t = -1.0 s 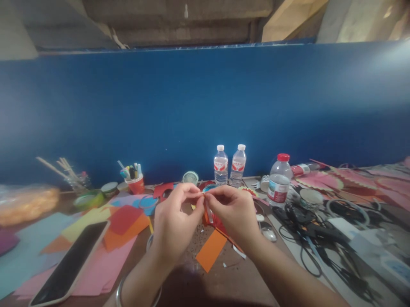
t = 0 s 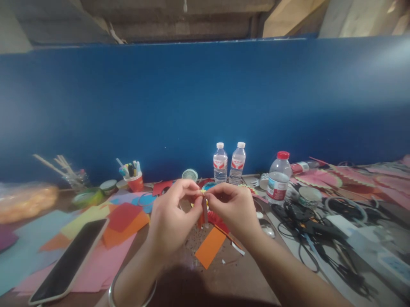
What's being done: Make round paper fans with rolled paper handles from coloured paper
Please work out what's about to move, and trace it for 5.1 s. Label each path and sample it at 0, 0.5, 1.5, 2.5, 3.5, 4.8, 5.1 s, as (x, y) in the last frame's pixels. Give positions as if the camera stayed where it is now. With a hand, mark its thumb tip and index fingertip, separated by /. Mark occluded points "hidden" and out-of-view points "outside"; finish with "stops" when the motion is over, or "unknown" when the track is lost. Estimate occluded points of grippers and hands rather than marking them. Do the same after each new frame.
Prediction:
narrow folded orange paper strip: (203, 213) hidden hidden hidden hidden (161, 176) (189, 198)
left hand: (198, 198)/(198, 192) (197, 199)/(200, 194) (197, 205)/(204, 200) (198, 204)/(201, 198) (195, 202)/(200, 196) (145, 173)/(135, 176) (178, 180)/(170, 176)
right hand: (210, 196)/(204, 198) (210, 198)/(205, 200) (209, 203)/(205, 206) (210, 202)/(208, 206) (207, 198)/(203, 201) (243, 177)/(241, 181) (222, 182)/(223, 184)

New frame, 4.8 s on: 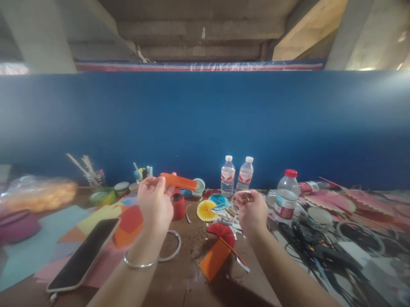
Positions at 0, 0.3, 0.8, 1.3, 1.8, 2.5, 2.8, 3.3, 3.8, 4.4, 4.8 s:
narrow folded orange paper strip: (179, 181) (202, 204) (215, 216) (214, 219) (217, 229) (215, 231) (215, 228) (214, 224) (208, 184) (208, 208) (203, 211)
left hand: (166, 177)/(157, 179) (193, 186)/(186, 182) (209, 199)/(203, 193) (206, 197)/(198, 191) (212, 204)/(203, 196) (210, 204)/(201, 196) (209, 199)/(199, 192) (209, 199)/(200, 195) (195, 186)/(187, 185) (206, 194)/(206, 193) (204, 194)/(204, 191)
right hand: (253, 189)/(250, 193) (232, 193)/(233, 194) (214, 203)/(212, 208) (218, 196)/(212, 199) (216, 203)/(211, 202) (219, 207)/(210, 203) (232, 206)/(220, 201) (222, 195)/(215, 201) (217, 198)/(217, 193) (213, 203)/(211, 206) (213, 203)/(207, 202)

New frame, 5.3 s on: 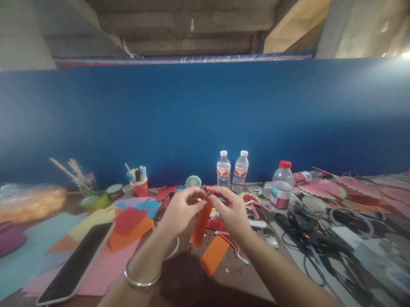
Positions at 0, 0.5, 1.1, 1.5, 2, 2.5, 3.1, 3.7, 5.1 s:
narrow folded orange paper strip: (201, 223) (200, 226) (198, 227) (200, 226) (197, 224) (200, 220) (193, 227) (208, 268) (210, 263)
left hand: (206, 201)/(209, 196) (207, 202)/(210, 194) (207, 203)/(205, 190) (206, 201)/(204, 189) (205, 203)/(206, 191) (203, 196)/(201, 189) (206, 203)/(204, 191) (209, 249)/(212, 252) (195, 272)/(199, 274)
right hand: (212, 197)/(207, 191) (209, 197)/(208, 198) (213, 195)/(210, 195) (213, 196)/(208, 194) (211, 200)/(205, 194) (214, 199)/(208, 189) (213, 217)/(204, 219) (220, 268)/(219, 273) (223, 264)/(223, 269)

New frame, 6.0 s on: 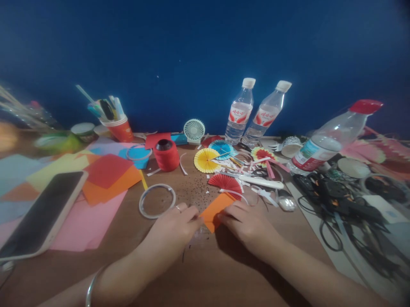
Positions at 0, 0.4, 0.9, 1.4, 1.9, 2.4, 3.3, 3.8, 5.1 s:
narrow folded orange paper strip: (209, 219) (206, 219) (205, 216) (208, 216) (207, 216) (208, 216) (205, 217) (204, 223) (207, 244)
orange paper rectangle: (218, 210) (218, 210) (218, 210) (218, 210) (218, 210) (218, 210) (216, 216) (220, 239) (226, 248)
thin white tape roll: (158, 201) (158, 201) (158, 201) (158, 201) (158, 201) (158, 201) (158, 201) (158, 201) (194, 139)
left hand: (194, 226)/(201, 224) (192, 229)/(191, 234) (188, 221)/(192, 221) (192, 222)/(201, 221) (196, 235)/(208, 220) (188, 234)/(197, 232) (191, 215)/(197, 216) (192, 217)/(196, 220) (216, 166)/(218, 160)
right hand: (225, 222)/(219, 220) (222, 225)/(215, 223) (224, 219)/(215, 218) (225, 217)/(217, 217) (228, 224)/(218, 218) (231, 217)/(232, 224) (231, 220)/(221, 219) (226, 242)/(228, 239) (228, 160)/(216, 160)

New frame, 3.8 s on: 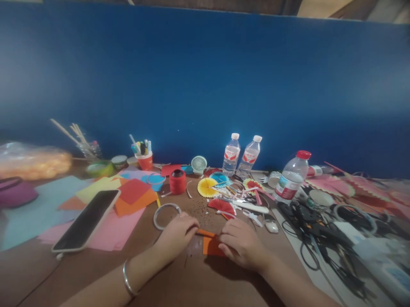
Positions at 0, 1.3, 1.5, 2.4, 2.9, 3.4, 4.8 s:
thin white tape roll: (167, 217) (202, 169) (205, 177) (206, 181) (205, 178) (206, 178) (165, 215)
left hand: (197, 227)/(199, 231) (212, 183)/(214, 180) (217, 178)/(214, 184) (216, 182)/(215, 185) (212, 182)/(212, 188) (213, 179)/(215, 186) (190, 229)/(193, 229)
right hand: (221, 246)/(223, 247) (218, 180)/(213, 180) (223, 177)/(221, 178) (224, 177)/(231, 168) (217, 180)/(214, 179) (217, 180)/(214, 183) (215, 193)/(211, 186)

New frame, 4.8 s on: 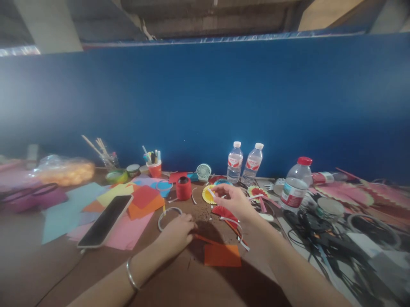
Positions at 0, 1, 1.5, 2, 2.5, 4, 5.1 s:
narrow folded orange paper strip: (208, 240) (206, 200) (208, 195) (213, 196) (213, 197) (209, 200) (208, 201)
left hand: (194, 233)/(197, 233) (205, 182)/(209, 185) (211, 182)/(212, 181) (212, 183)/(214, 182) (212, 184)/(215, 181) (207, 181)/(210, 189) (208, 181)/(210, 186)
right hand: (215, 198)/(212, 191) (221, 188)/(224, 187) (213, 184)/(214, 189) (214, 184)/(216, 188) (214, 185)/(216, 187) (208, 187)/(215, 190) (209, 188)/(216, 190)

